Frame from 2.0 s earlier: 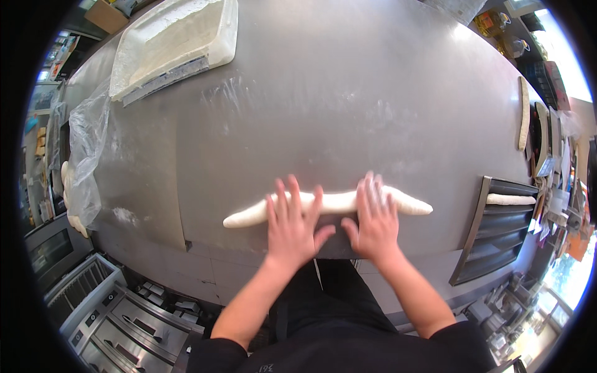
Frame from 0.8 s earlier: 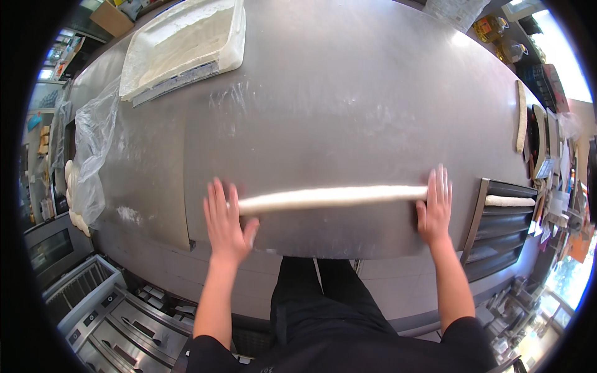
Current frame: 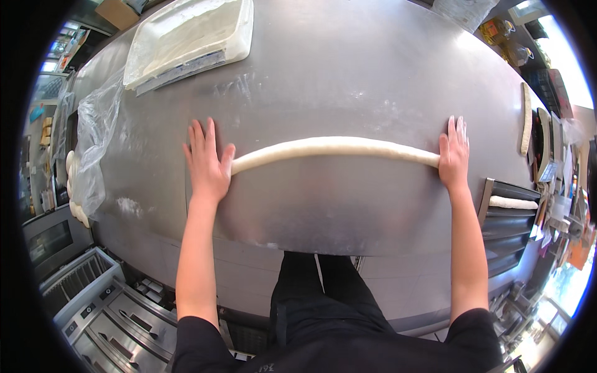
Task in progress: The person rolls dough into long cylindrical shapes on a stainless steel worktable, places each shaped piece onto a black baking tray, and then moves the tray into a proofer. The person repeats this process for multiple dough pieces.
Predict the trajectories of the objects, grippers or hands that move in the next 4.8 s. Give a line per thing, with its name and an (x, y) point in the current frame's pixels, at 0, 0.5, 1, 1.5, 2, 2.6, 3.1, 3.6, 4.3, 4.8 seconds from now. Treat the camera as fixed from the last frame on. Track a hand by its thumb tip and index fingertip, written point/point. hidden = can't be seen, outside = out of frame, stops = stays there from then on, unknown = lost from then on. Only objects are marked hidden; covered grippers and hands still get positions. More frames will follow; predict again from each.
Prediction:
long dough roll: (336, 145) (332, 219) (334, 228) (334, 180) (334, 205) (337, 238) (343, 171) (345, 206) (348, 198) (337, 214)
left hand: (232, 147)/(207, 119) (346, 247)/(349, 216) (337, 250)/(329, 218) (319, 166)/(296, 123) (296, 211)/(272, 174) (269, 253)/(250, 221) (243, 193)/(219, 159) (242, 188)/(223, 154) (254, 217)/(229, 182) (208, 202)/(193, 185)
right hand: (443, 135)/(452, 118) (317, 269)/(321, 229) (327, 257)/(337, 219) (363, 163)/(376, 129) (384, 202)/(403, 169) (412, 235)/(430, 207) (439, 182)/(452, 158) (443, 170)/(457, 146) (437, 197)/(451, 172) (439, 223)/(458, 204)

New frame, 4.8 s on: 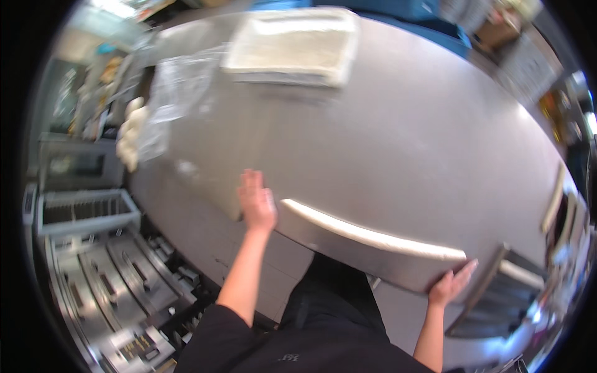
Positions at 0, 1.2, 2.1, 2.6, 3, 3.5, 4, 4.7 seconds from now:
long dough roll: (368, 237) (368, 237) (368, 237) (368, 237) (368, 237) (384, 218) (386, 220) (375, 244)
left hand: (266, 193)/(258, 174) (281, 187)/(266, 169) (275, 194)/(262, 175) (262, 187)/(252, 168) (297, 227)/(298, 204) (388, 218)/(397, 188) (376, 216)/(379, 182) (324, 240)/(327, 210)
right hand: (451, 273)/(472, 262) (457, 261)/(464, 263) (451, 268)/(472, 257) (441, 267)/(466, 257) (419, 280)/(444, 264) (381, 212)/(406, 186) (405, 228)/(427, 204) (424, 260)/(447, 240)

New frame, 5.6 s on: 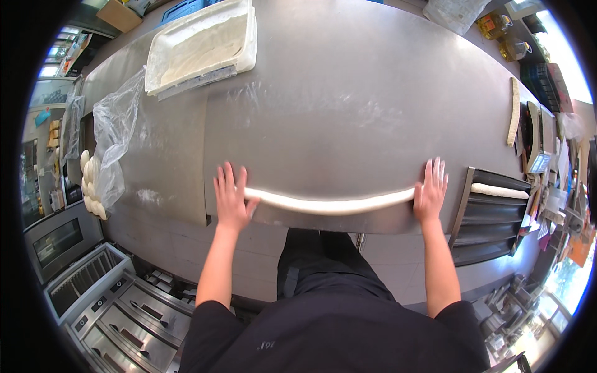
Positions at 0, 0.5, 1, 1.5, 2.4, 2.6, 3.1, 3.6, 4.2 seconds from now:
long dough roll: (331, 207) (332, 156) (333, 202) (334, 210) (334, 205) (334, 166) (335, 226) (338, 188) (333, 184)
left hand: (258, 197)/(243, 169) (245, 161)/(229, 138) (326, 235)/(328, 208) (331, 232)/(328, 203) (283, 214)/(271, 187) (259, 152)/(240, 127) (260, 237)/(244, 215) (243, 174)/(224, 153) (253, 209)/(228, 190)
right hand: (416, 182)/(431, 161) (428, 146)/(441, 131) (343, 230)/(352, 201) (335, 232)/(342, 203) (381, 204)/(392, 178) (404, 146)/(419, 124) (407, 228)/(425, 208) (429, 171)/(440, 155) (433, 192)/(444, 178)

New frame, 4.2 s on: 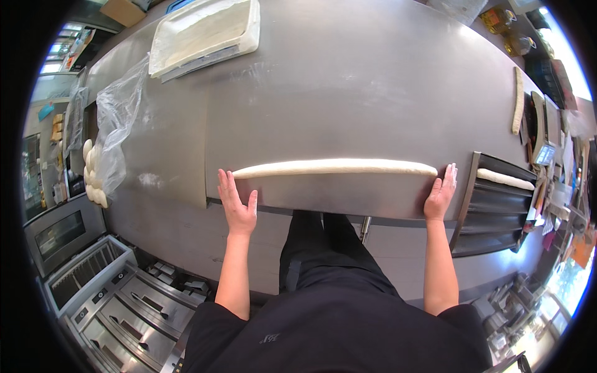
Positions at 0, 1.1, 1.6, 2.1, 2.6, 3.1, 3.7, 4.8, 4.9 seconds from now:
long dough roll: (336, 165) (335, 164) (345, 166) (462, 213) (508, 221) (506, 200) (493, 196) stops
left hand: (254, 191)/(229, 171) (259, 171)/(252, 151) (261, 172)/(253, 167) (371, 210)/(367, 197) (475, 217)/(473, 211) (467, 199)/(463, 193) (456, 196)/(457, 186) (456, 198)/(462, 190) (456, 196)/(461, 190)
right hand: (438, 177)/(450, 163) (412, 171)/(415, 155) (422, 181)/(424, 172) (511, 227)/(515, 216) (531, 233)/(533, 225) (531, 213)/(532, 206) (518, 204)/(519, 197) stops

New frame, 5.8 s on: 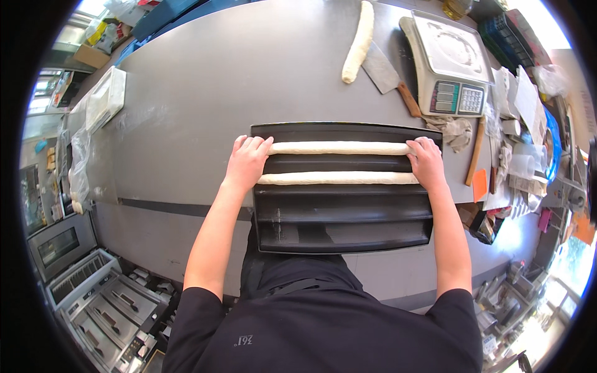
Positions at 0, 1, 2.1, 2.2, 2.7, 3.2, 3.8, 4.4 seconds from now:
thicker dough roll: (361, 42) (361, 42) (361, 42) (361, 42) (365, 43) (384, 15) (100, 179) (139, 187)
left hand: (265, 155)/(270, 142) (291, 154)/(294, 142) (264, 157)/(267, 144) (260, 155)/(264, 142) (233, 223)/(235, 216) (225, 276)/(227, 273) (126, 210)/(104, 194) (136, 206)/(137, 197)
right hand: (409, 157)/(409, 143) (331, 157)/(328, 141) (320, 157)/(315, 143) (321, 149)/(319, 135) (351, 64)/(372, 60) (386, 12)/(383, 14) (98, 177)/(96, 168) (156, 173)/(161, 172)

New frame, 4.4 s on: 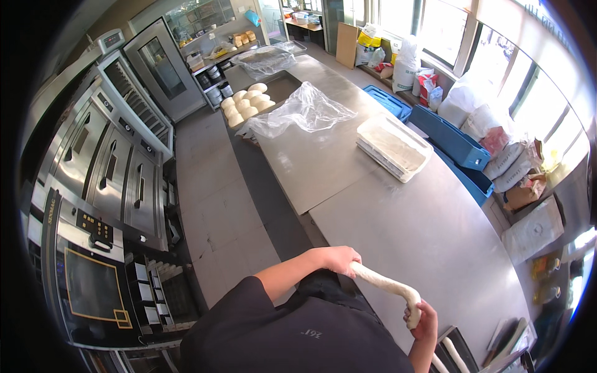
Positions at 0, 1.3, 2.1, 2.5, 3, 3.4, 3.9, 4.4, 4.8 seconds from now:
thicker dough roll: (390, 284) (379, 274) (389, 260) (395, 258) (404, 250) (386, 264) (416, 241) (391, 258) (408, 243)
left hand: (354, 277)/(356, 268) (353, 258)/(355, 252) (355, 280)/(375, 270) (398, 267)/(414, 252) (410, 267)/(427, 256) (375, 287)/(395, 269) (424, 225)/(430, 205) (373, 239)/(383, 218) (384, 214)/(389, 196)
right hand: (420, 303)/(410, 297) (398, 301)/(391, 300) (382, 293)/(399, 286) (409, 276)/(426, 270) (412, 252)/(430, 248) (387, 284)/(407, 279) (446, 251)/(461, 247) (419, 287)/(437, 283) (442, 270)/(454, 264)

